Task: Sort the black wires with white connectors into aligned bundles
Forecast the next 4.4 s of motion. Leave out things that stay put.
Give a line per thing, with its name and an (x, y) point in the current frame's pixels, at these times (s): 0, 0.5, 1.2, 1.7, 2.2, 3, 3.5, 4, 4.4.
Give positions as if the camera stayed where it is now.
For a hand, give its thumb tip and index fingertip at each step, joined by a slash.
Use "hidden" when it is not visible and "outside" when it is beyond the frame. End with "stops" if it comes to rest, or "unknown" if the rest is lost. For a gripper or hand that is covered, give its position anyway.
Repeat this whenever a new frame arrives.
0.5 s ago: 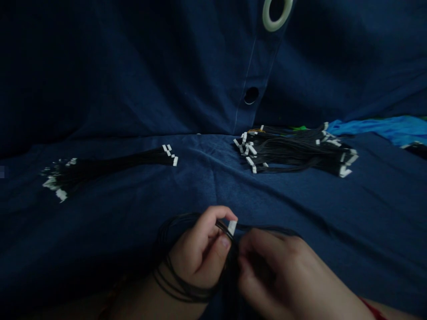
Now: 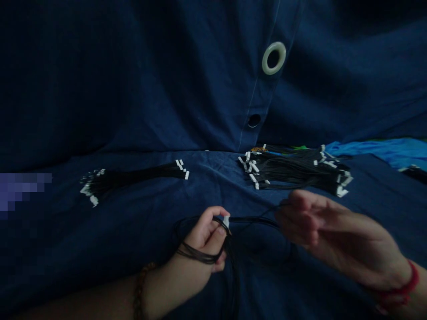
black wire harness with white connector: (226, 229) (231, 234) (236, 244) (237, 244) (237, 246) (239, 249) (232, 235) (232, 235) (229, 228)
left hand: (233, 224)/(226, 218) (238, 228)/(231, 222) (240, 240)/(240, 232) (239, 244)/(243, 233) (237, 247)/(244, 234) (239, 253)/(247, 240) (237, 230)/(232, 223) (236, 231)/(234, 222) (231, 225)/(227, 217)
right hand: (311, 214)/(304, 220) (299, 237)/(294, 237) (268, 252)/(260, 261) (266, 250)/(257, 258) (263, 250)/(263, 268) (260, 257)/(262, 280) unknown

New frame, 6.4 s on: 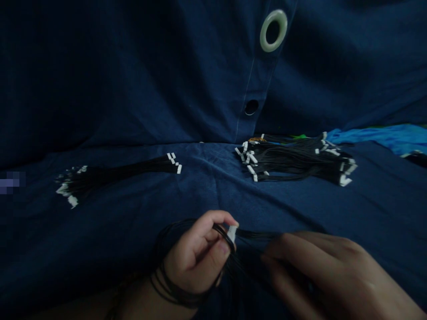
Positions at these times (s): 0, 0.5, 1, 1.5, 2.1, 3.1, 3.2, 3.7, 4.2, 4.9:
black wire harness with white connector: (230, 241) (233, 244) (229, 236) (229, 237) (227, 231) (225, 231) (228, 237) (226, 241) stops
left hand: (236, 240)/(235, 226) (240, 243)/(240, 230) (236, 232)/(232, 221) (234, 233)/(233, 221) (234, 229)/(229, 218) (235, 226)/(225, 216) (237, 230)/(229, 219) (231, 235)/(230, 221) (237, 238)/(231, 224) (236, 243)/(231, 224)

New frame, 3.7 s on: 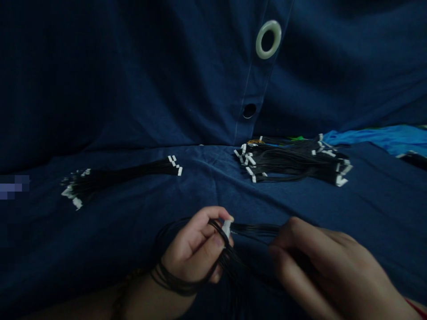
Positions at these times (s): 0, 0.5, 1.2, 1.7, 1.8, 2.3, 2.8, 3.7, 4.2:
black wire harness with white connector: (225, 237) (226, 239) (227, 239) (227, 239) (227, 239) (229, 243) (233, 247) (224, 230) (223, 229)
left hand: (229, 231)/(229, 219) (234, 234)/(230, 222) (234, 239)/(230, 222) (233, 239)/(234, 222) (230, 238)/(232, 222) (229, 244)/(239, 229) (231, 250)/(242, 233) (228, 226)/(226, 215) (228, 225)/(225, 215)
right hand: (282, 249)/(284, 267) (280, 252)/(281, 273) (278, 254)/(283, 274) (275, 256)/(282, 276) (275, 256)/(277, 280) (274, 260)/(272, 274) (263, 254)/(257, 268) (322, 274)/(308, 238) unknown

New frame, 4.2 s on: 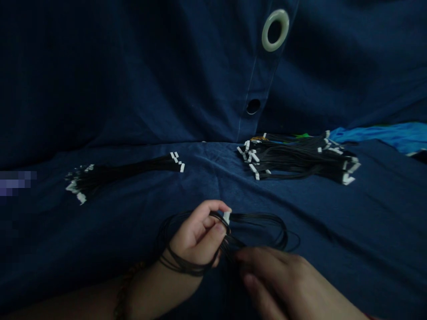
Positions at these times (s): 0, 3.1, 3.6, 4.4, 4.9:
black wire harness with white connector: (226, 226) (226, 233) (226, 234) (234, 242) (225, 223)
left hand: (231, 222)/(228, 212) (231, 224)/(229, 215) (230, 225)/(231, 216) (239, 241)/(242, 228) (230, 217)/(225, 211)

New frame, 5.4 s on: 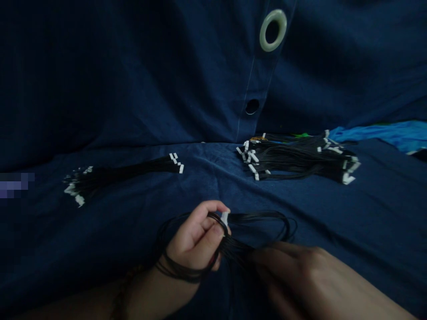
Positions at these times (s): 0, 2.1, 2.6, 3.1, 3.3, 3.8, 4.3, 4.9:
black wire harness with white connector: (225, 227) (226, 237) (227, 239) (229, 240) (232, 243) (224, 227) stops
left hand: (230, 222)/(225, 212) (234, 231)/(230, 219) (229, 237)/(232, 221) (230, 239)/(237, 223) (233, 241)/(239, 226) (231, 222)/(224, 213) stops

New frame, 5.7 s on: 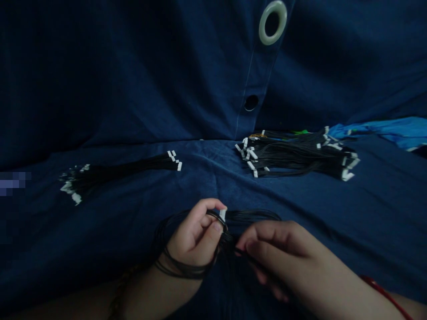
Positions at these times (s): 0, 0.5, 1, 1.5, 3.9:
black wire harness with white connector: (223, 223) (223, 223) (222, 222) (222, 223) (224, 236)
left hand: (225, 220)/(224, 208) (224, 220)/(223, 210) (226, 220)/(223, 209) (225, 220)/(222, 208) (229, 230)/(229, 219)
right hand: (239, 246)/(236, 262) (241, 278)/(235, 294) (236, 276)/(226, 290) (235, 254)/(236, 282) (280, 258)/(271, 278)

